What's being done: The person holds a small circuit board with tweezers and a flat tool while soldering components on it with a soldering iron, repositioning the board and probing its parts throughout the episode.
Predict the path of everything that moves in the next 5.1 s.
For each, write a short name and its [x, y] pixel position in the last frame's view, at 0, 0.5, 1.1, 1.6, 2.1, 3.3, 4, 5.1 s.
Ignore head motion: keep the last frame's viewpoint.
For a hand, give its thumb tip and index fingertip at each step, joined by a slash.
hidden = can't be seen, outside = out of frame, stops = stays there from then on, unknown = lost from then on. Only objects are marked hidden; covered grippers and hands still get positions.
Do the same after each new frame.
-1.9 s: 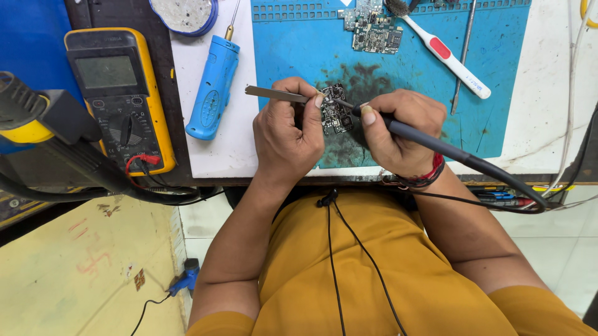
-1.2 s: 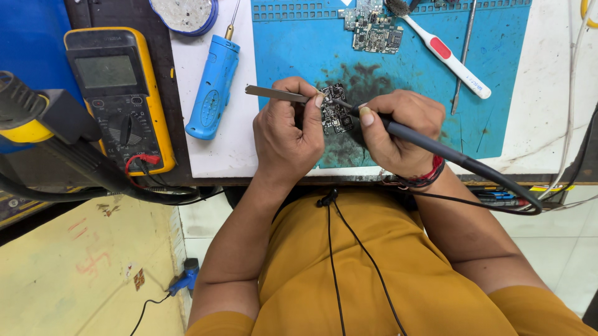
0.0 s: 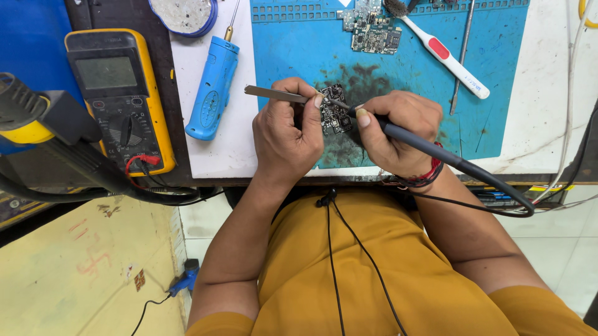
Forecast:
metal tweezers: [282, 95] [283, 96] [282, 96] [282, 96] [275, 96] [267, 118] [272, 115] [274, 113]
dark grey soldering iron: [403, 135] [403, 135] [405, 134] [404, 135] [399, 125] [401, 127] [393, 144] [390, 146]
left hand: [317, 95]/[309, 91] [318, 95]/[309, 92] [318, 96]/[310, 92] [318, 96]/[310, 92] [313, 94]/[303, 90] [307, 108]/[300, 103] stops
right hand: [362, 108]/[368, 113] [363, 107]/[369, 112] [363, 107]/[369, 113] [364, 107]/[369, 112] [369, 100]/[368, 87] [369, 110]/[382, 90] [358, 126]/[367, 126] [354, 129]/[362, 128]

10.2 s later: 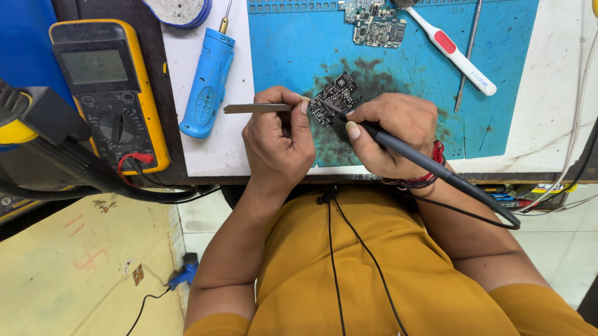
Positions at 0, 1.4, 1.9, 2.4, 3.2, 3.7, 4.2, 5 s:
small black circuit board: [333, 98] [332, 98] [333, 98] [333, 98] [333, 98] [327, 104] [327, 111] [331, 117]
dark grey soldering iron: [387, 141] [385, 142] [383, 143] [384, 143] [389, 143] [357, 114] [356, 123] [406, 136]
right hand: [349, 124]/[356, 119] [349, 125]/[356, 119] [349, 127]/[355, 121] [349, 126]/[356, 121] [353, 126]/[359, 122] [347, 117]/[341, 86] [325, 123]/[335, 90] [362, 114]/[368, 115]

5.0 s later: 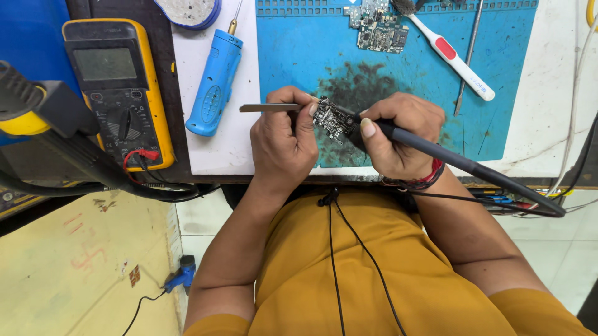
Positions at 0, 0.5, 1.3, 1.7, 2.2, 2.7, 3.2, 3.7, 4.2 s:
dark grey soldering iron: [407, 139] [400, 140] stops
right hand: [365, 117]/[370, 119] [357, 121]/[362, 119] stops

